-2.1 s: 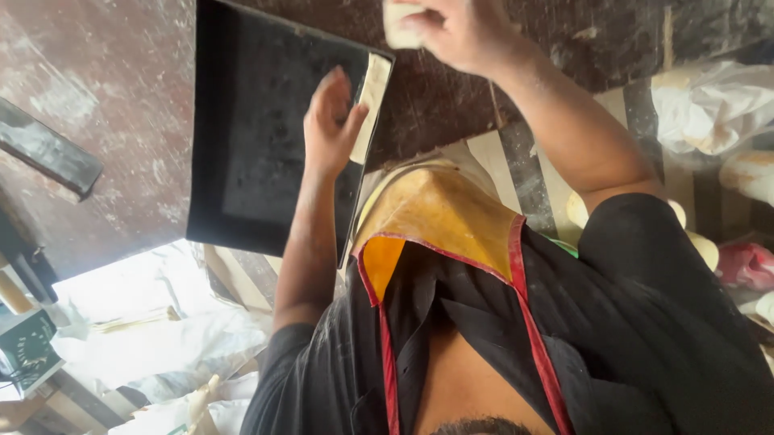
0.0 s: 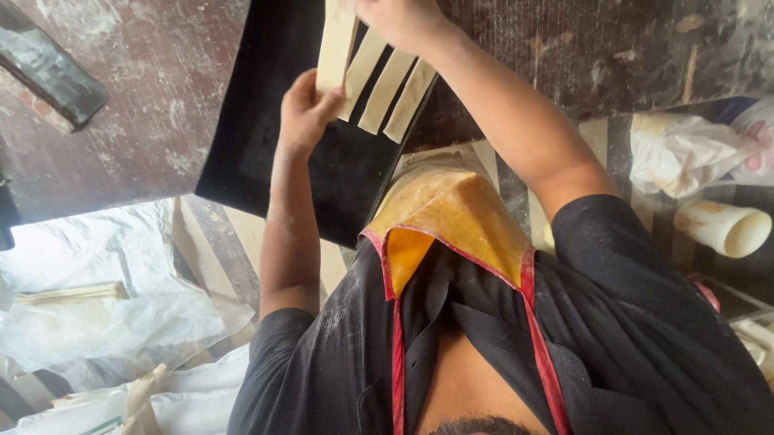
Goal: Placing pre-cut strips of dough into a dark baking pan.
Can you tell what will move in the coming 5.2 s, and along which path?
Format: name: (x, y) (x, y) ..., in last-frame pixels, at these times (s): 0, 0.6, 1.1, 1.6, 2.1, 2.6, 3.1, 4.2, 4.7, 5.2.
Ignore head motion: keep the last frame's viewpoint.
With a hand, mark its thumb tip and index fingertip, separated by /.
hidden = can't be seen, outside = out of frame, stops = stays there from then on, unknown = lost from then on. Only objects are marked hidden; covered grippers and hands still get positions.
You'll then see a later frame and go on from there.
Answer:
dark baking pan: (317, 121) (317, 121) (317, 121) (317, 121) (317, 121) (317, 121) (317, 121) (311, 114) (347, 74) (362, 78)
pale dough strip: (336, 46) (323, 64) (323, 64) (323, 64) (323, 64) (306, 74) (308, 69) (456, 53) stops
pale dough strip: hidden (311, 31) (284, 42) stops
pale dough strip: hidden hidden (266, 27) (246, 35) stops
left hand: (345, 89)/(334, 69) (295, 66)/(288, 67) (259, 70)/(244, 67) (266, 72)/(242, 59) (273, 75)/(241, 61) (279, 84)/(275, 74) (307, 122)/(301, 110) (385, 169)/(377, 158) (428, 109)/(430, 93) (454, 88)/(426, 52)

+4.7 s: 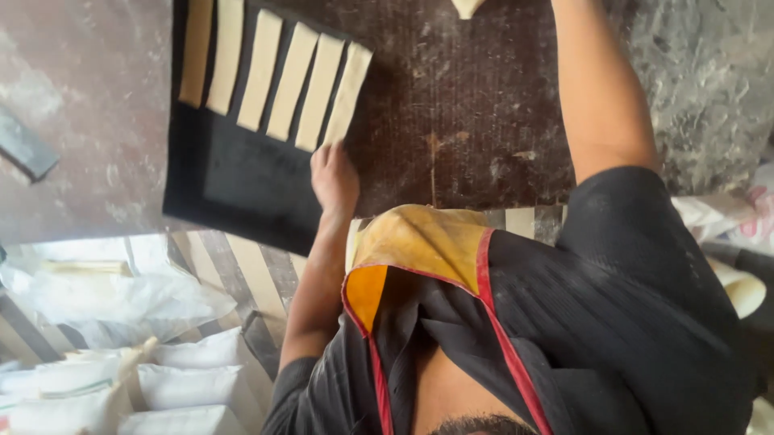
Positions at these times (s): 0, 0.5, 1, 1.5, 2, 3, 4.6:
pale dough strip: hidden (393, 78) (352, 157) (364, 173) stops
pale dough strip: hidden hidden hidden (293, 130) (297, 147) stops
pale dough strip: hidden hidden hidden hidden (268, 130) (268, 152) (268, 152)
pale dough strip: hidden hidden hidden hidden hidden (264, 137) (301, 153)
left hand: (342, 156)/(341, 142) (344, 133)/(317, 106) (329, 176)/(319, 159) (330, 171)/(320, 155) (310, 168)/(301, 152) (262, 178)/(238, 159) (365, 122)/(353, 109)

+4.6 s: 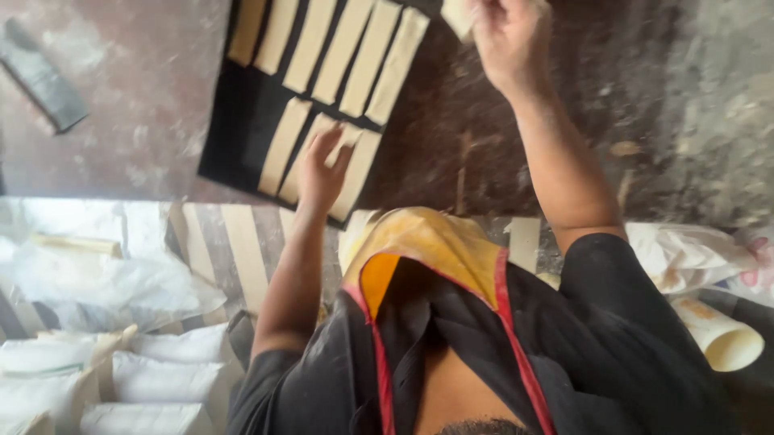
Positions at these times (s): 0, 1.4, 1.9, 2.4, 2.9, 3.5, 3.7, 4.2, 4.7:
dark baking pan: (317, 99) (317, 99) (317, 99) (317, 99) (260, 79) outside outside outside outside
pale dough strip: (283, 146) (283, 146) (283, 146) (238, 130) outside stops
pale dough strip: (458, 17) (257, 159) (227, 129) outside stops
pale dough strip: hidden (153, 139) outside stops
left hand: (348, 145)/(340, 130) (230, 167)/(200, 134) (252, 168)/(244, 140) (248, 168)/(244, 140) (266, 188)/(239, 181) (322, 61)/(301, 51) (313, 48)/(300, 48) outside outside
right hand: (450, 12)/outside (249, 118)/(251, 94) (276, 107)/(278, 86) (272, 112)/(272, 92) (396, 123)/(394, 112) (473, 114)/(470, 109) (486, 120)/(484, 117) (531, 123)/(530, 116) (504, 139)/(521, 129)

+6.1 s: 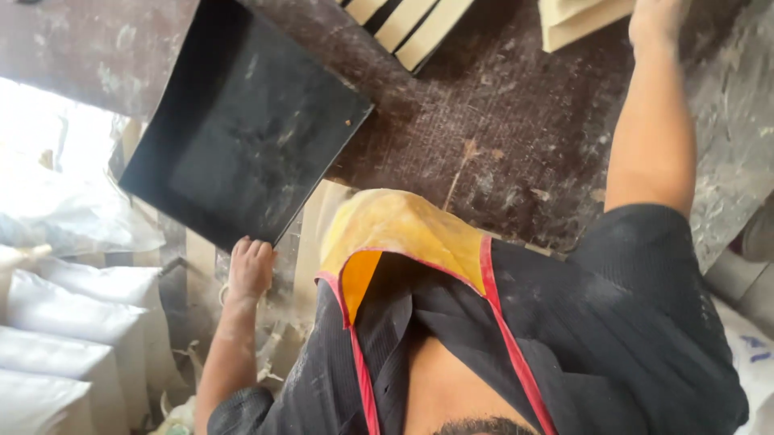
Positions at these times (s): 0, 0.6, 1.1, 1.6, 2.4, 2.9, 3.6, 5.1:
dark baking pan: (246, 127) (182, 106) (182, 106) (182, 106) (182, 106) (182, 106) (182, 106) (133, 105)
pale dough strip: hidden (391, 90) (268, 90) (256, 114) stops
pale dough strip: hidden hidden hidden (257, 95) (240, 107) stops
pale dough strip: hidden hidden hidden hidden (181, 68) (154, 79) stops
pale dough strip: hidden hidden hidden hidden hidden (176, 68) (121, 53) (121, 53)
pale dough strip: hidden hidden hidden hidden hidden hidden (236, 39) (163, 36)
left hand: (276, 250)/(269, 252) (300, 158)/(290, 126) (291, 127)/(290, 110) (289, 131)/(289, 104) (267, 115)/(266, 93) (259, 109)/(236, 74) (219, 76)/(219, 76) (250, 150)/(250, 135)

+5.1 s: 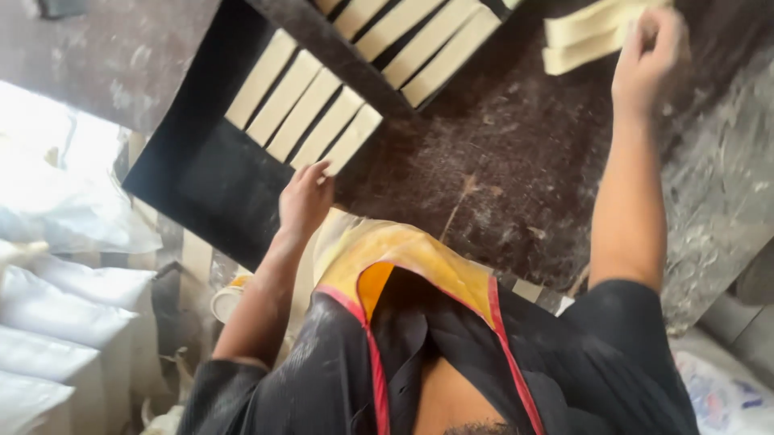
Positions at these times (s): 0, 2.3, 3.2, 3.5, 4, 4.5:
dark baking pan: (248, 143) (272, 167) stops
pale dough strip: hidden (260, 120) (316, 204) (305, 194) stops
pale dough strip: hidden hidden hidden (322, 206) (308, 193) (310, 186)
left hand: (327, 177)/(327, 164) (256, 155)/(248, 150) (332, 240)/(327, 236) (325, 237)/(324, 233) (310, 221)/(313, 210) (309, 219)/(312, 207)

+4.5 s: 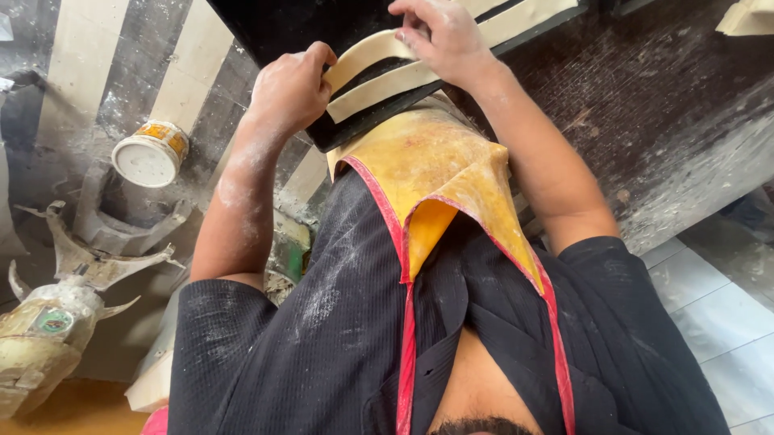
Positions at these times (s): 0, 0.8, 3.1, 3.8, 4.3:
pale dough strip: (468, 4) (468, 4) (468, 4) (468, 4) outside
pale dough strip: (365, 52) (371, 40) (360, 8) (360, 8) hidden
left hand: (319, 82)/(324, 63) (331, 92)/(338, 75) outside outside outside
right hand: (402, 35)/(395, 13) (406, 66)/(399, 57) unknown

